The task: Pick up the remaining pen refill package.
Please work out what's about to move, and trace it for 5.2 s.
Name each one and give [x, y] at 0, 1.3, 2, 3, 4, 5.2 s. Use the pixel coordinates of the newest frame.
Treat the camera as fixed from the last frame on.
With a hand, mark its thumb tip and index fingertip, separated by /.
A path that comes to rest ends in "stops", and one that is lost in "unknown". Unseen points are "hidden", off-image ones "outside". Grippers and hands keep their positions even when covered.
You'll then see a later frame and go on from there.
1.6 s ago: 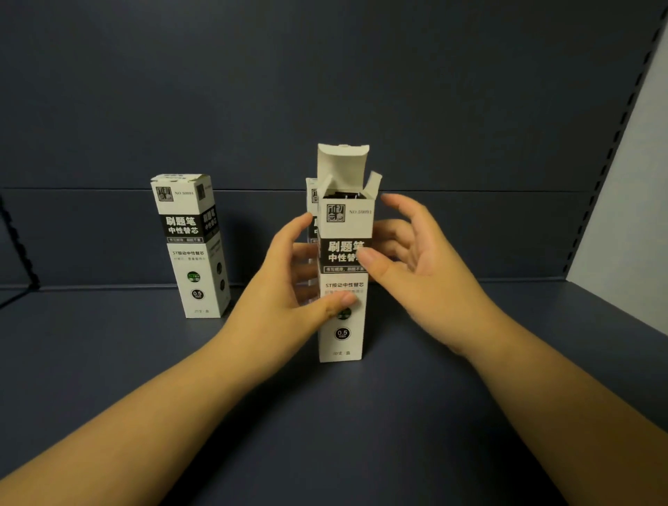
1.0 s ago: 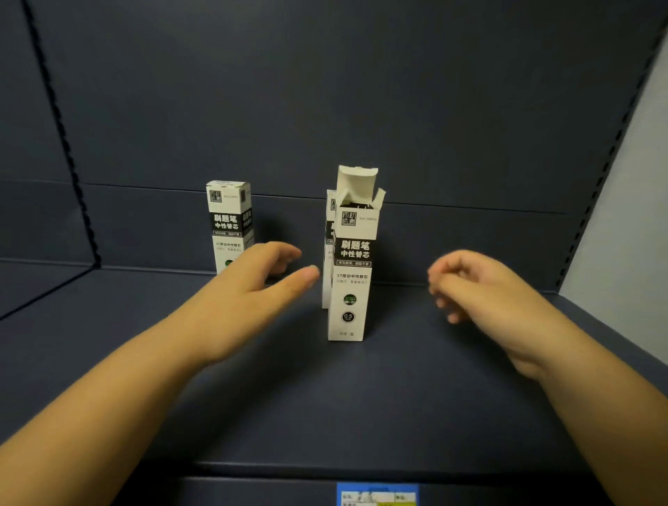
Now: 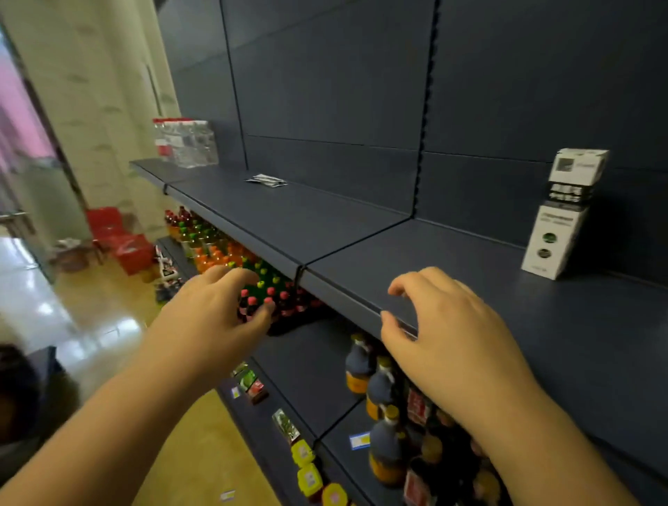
stack of pen refill packages: [267, 180] [267, 180] [266, 181] [269, 183] [228, 180] outside
left hand: [277, 301]/[261, 270] [183, 197]/[181, 186] [248, 186]/[264, 174] [259, 186]/[260, 183] [221, 175]/[218, 186] outside
right hand: [381, 305]/[383, 285] [220, 197]/[230, 191] [258, 186]/[270, 180] [243, 194]/[257, 184] [239, 236]/[262, 228] unknown

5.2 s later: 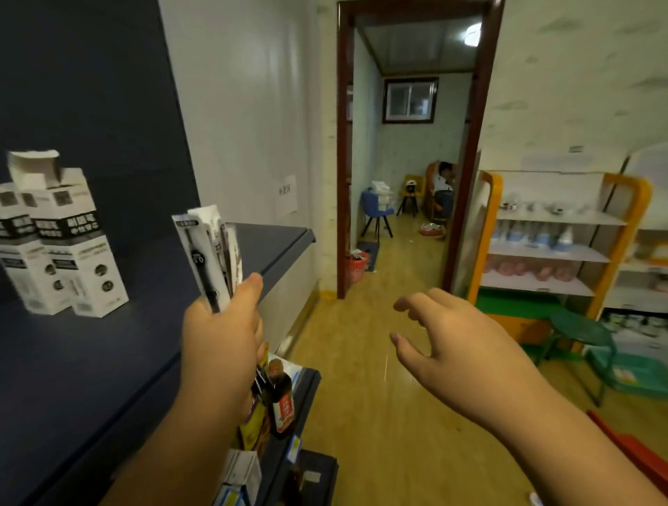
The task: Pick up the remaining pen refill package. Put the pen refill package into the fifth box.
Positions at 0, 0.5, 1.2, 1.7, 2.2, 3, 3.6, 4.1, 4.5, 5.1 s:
open white pen refill box: [75, 245] [75, 245] [75, 245] [75, 245] [79, 246] [56, 252] [45, 258] [41, 250] [36, 256] [54, 246]
stack of pen refill packages: [224, 297] [189, 236] [92, 333] [111, 331] stops
small bunch of pen refill packages: hidden hidden hidden hidden hidden [116, 313] [110, 315] [107, 250] [130, 208] [168, 160]
left hand: [254, 278]/[239, 309] [221, 226]/[214, 242] [115, 328]/[106, 327] [162, 316]/[105, 315] [109, 229]/[46, 244] [91, 258]/[51, 231] [81, 252]/[30, 231] [83, 250]/[37, 233] [70, 254]/[30, 229] [91, 253]/[56, 222]
right hand: [384, 331]/[385, 298] [264, 248]/[259, 234] [125, 243]/[123, 240] [120, 248]/[124, 250] [125, 241]/[124, 243] [137, 297]/[122, 309] [130, 299]/[111, 310] [123, 261]/[124, 263] [119, 231]/[115, 229] [154, 165]/[139, 163]

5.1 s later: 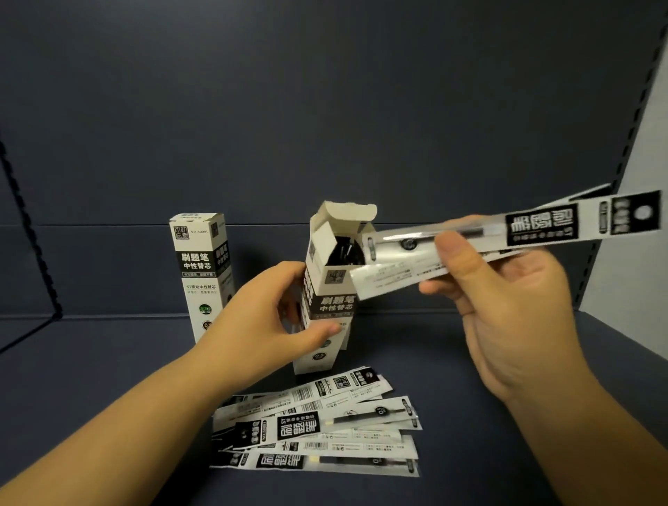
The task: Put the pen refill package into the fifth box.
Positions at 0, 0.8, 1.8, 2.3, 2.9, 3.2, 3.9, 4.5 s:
open white pen refill box: [330, 297] [352, 294] [352, 295] [354, 303] [359, 310] [351, 294] [328, 300] [305, 295]
small bunch of pen refill packages: [501, 238] [464, 232] [405, 267] [392, 285] hidden hidden hidden hidden
small bunch of pen refill packages: hidden hidden hidden hidden hidden hidden [320, 415] [313, 402]
left hand: [339, 329]/[332, 276] [361, 338]/[353, 279] [367, 339]/[353, 276] [370, 345]/[360, 282] [372, 349]/[367, 287] [370, 335]/[352, 276] [346, 306]/[330, 274] [313, 302]/[306, 266]
right hand: [459, 243]/[445, 230] [388, 267]/[376, 258] [404, 257]/[406, 228] [387, 287]/[374, 281] [397, 303]/[410, 337] [392, 280]/[371, 282] [395, 278]/[395, 278] [339, 395]/[316, 377]

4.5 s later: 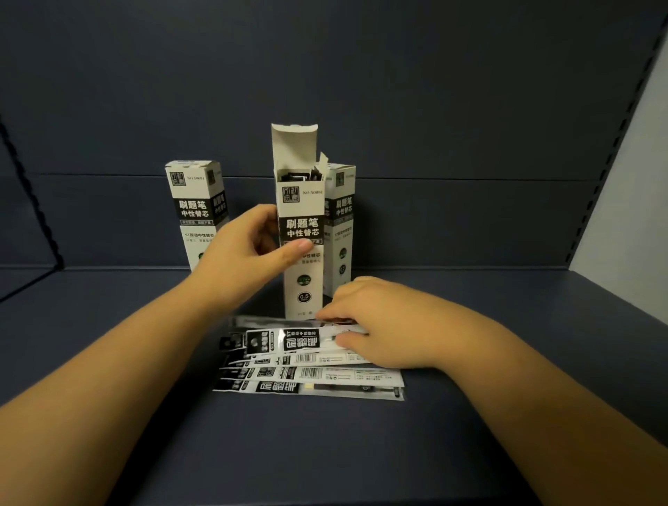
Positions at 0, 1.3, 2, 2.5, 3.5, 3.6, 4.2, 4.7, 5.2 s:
open white pen refill box: [302, 244] [309, 237] [327, 236] [335, 238] [342, 244] [343, 244] [330, 232] [305, 231] [329, 243]
small bunch of pen refill packages: [308, 338] [396, 211] [468, 161] [470, 159] [458, 177] [449, 183] [518, 150] [411, 183] [406, 239]
left hand: [308, 246]/[302, 214] [319, 255]/[313, 215] [336, 266]/[327, 222] [341, 273]/[332, 223] [347, 280]/[340, 225] [348, 280]/[339, 227] [338, 266]/[327, 220] [320, 240]/[304, 209] [333, 270]/[324, 213]
right hand: [332, 334]/[312, 319] [375, 218]/[371, 217] [427, 169]/[429, 163] [401, 181]/[407, 170] [386, 172]/[388, 227] [382, 176]/[374, 220] [444, 147]/[403, 173] [419, 198]/[413, 224] [424, 233]/[393, 245]

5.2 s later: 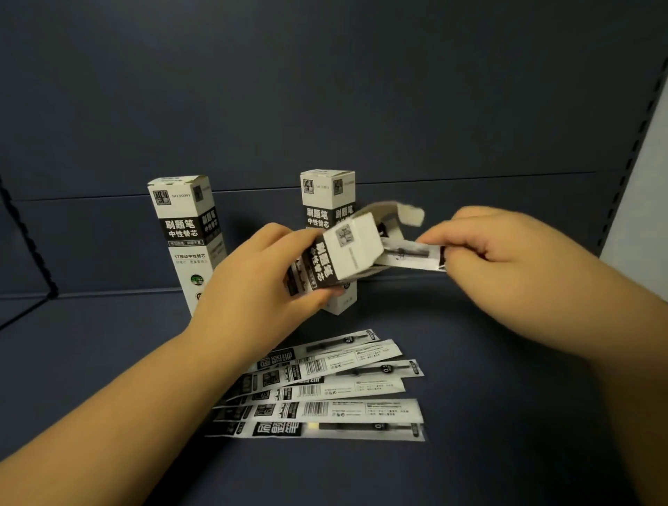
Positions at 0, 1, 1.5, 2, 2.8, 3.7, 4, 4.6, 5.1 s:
open white pen refill box: [330, 259] [344, 267] [301, 252] [289, 253] [287, 253] [332, 251] [341, 260] [339, 255] [344, 260]
small bunch of pen refill packages: [417, 255] [404, 246] hidden hidden hidden hidden hidden hidden hidden
small bunch of pen refill packages: hidden hidden [308, 369] [312, 351] [386, 235] [485, 157] [450, 178] [404, 201] [399, 225]
left hand: [336, 289]/[322, 226] [354, 304]/[346, 238] [321, 256]/[311, 225] [308, 249]/[296, 219] [304, 247]/[292, 220] [341, 287]/[329, 230] [351, 294]/[338, 232] [354, 292]/[337, 230] [356, 299]/[343, 233]
right hand: [437, 244]/[402, 260] [378, 251]/[366, 249] [346, 357]/[323, 319] [336, 346]/[325, 345] [379, 266]/[361, 264] [425, 182]/[422, 189] [386, 218]/[384, 226] [380, 215]/[378, 207] [387, 228]/[379, 217]

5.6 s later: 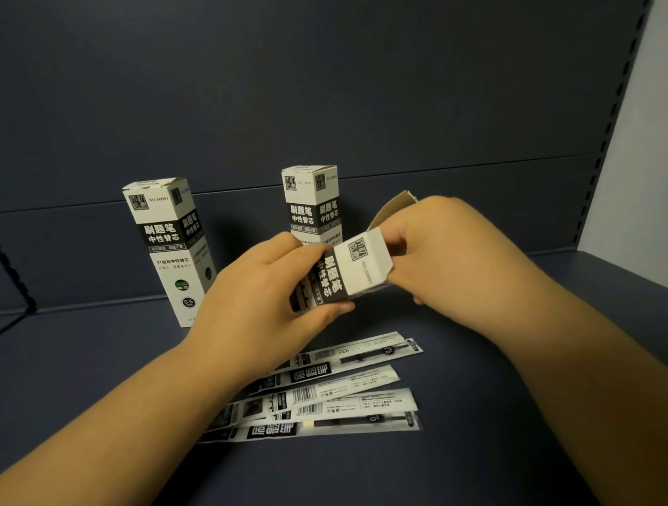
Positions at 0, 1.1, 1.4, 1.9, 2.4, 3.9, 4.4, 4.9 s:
open white pen refill box: [339, 273] [289, 254] [285, 255] [283, 253] [277, 254] [317, 250] [332, 259] [338, 273]
small bunch of pen refill packages: [330, 361] [330, 361] [327, 357] [340, 342] [345, 264] hidden [401, 195] hidden
left hand: [347, 305]/[333, 248] [297, 249]/[290, 227] [293, 250]/[286, 226] [290, 250]/[285, 219] [285, 246]/[281, 218] [320, 288]/[320, 227] [334, 301]/[330, 236] [345, 307]/[341, 250]
right hand: [364, 260]/[350, 258] [337, 307]/[338, 305] [331, 363]/[312, 343] [352, 345]/[352, 359] [352, 292]/[357, 308] unknown

